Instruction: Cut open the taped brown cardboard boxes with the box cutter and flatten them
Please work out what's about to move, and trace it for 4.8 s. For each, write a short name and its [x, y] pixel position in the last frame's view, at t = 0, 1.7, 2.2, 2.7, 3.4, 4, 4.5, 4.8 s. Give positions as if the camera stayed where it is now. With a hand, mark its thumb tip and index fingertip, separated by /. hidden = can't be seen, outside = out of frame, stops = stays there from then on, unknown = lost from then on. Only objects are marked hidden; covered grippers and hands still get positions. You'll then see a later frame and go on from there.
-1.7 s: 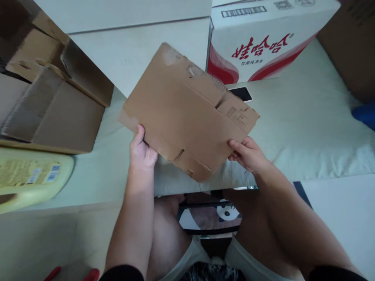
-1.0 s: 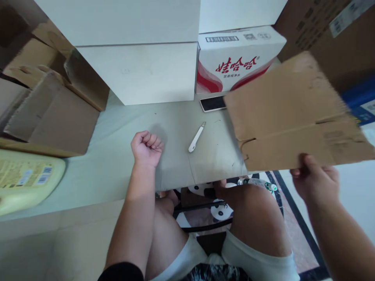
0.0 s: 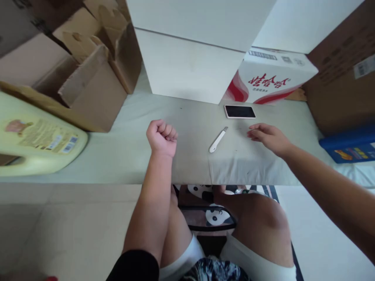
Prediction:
taped brown cardboard box: [76, 90] [207, 143] [187, 143] [184, 147] [188, 147] [181, 140] [188, 140] [188, 140]
right hand: [249, 131]/[249, 130] [252, 138]/[249, 136] [233, 163]/[230, 136] [227, 158]/[221, 144] [240, 152]/[224, 137] [223, 150]/[219, 136] [224, 152]/[222, 135] [236, 146]/[230, 131]

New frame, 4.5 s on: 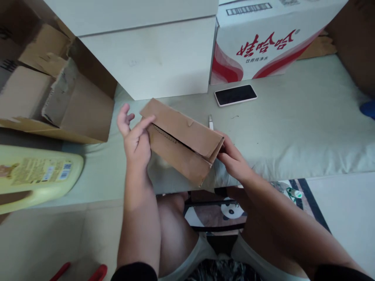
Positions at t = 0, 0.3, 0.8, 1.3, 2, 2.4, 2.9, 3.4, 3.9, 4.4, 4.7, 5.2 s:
taped brown cardboard box: [180, 142] [178, 142] [184, 114] [193, 133] [180, 149] [183, 142] stops
white box cutter: [211, 123] [211, 123] hidden hidden [208, 133] [220, 131] [247, 135] [244, 146] [238, 172] [230, 175] [229, 177] [226, 180]
left hand: [145, 126]/[152, 119] [132, 124]/[142, 120] [151, 122]/[173, 133] [163, 123]/[161, 123] [155, 128]/[152, 118] [154, 125]/[149, 116] stops
right hand: [213, 155]/[209, 134] [223, 148]/[216, 128] [212, 163]/[207, 136] [221, 156]/[210, 151] [212, 152]/[209, 146] [222, 142]/[220, 132] [234, 138]/[235, 130] [231, 143]/[230, 138] [223, 169]/[216, 168] [220, 169]/[216, 170] [217, 170]/[214, 172] [216, 171]/[212, 172]

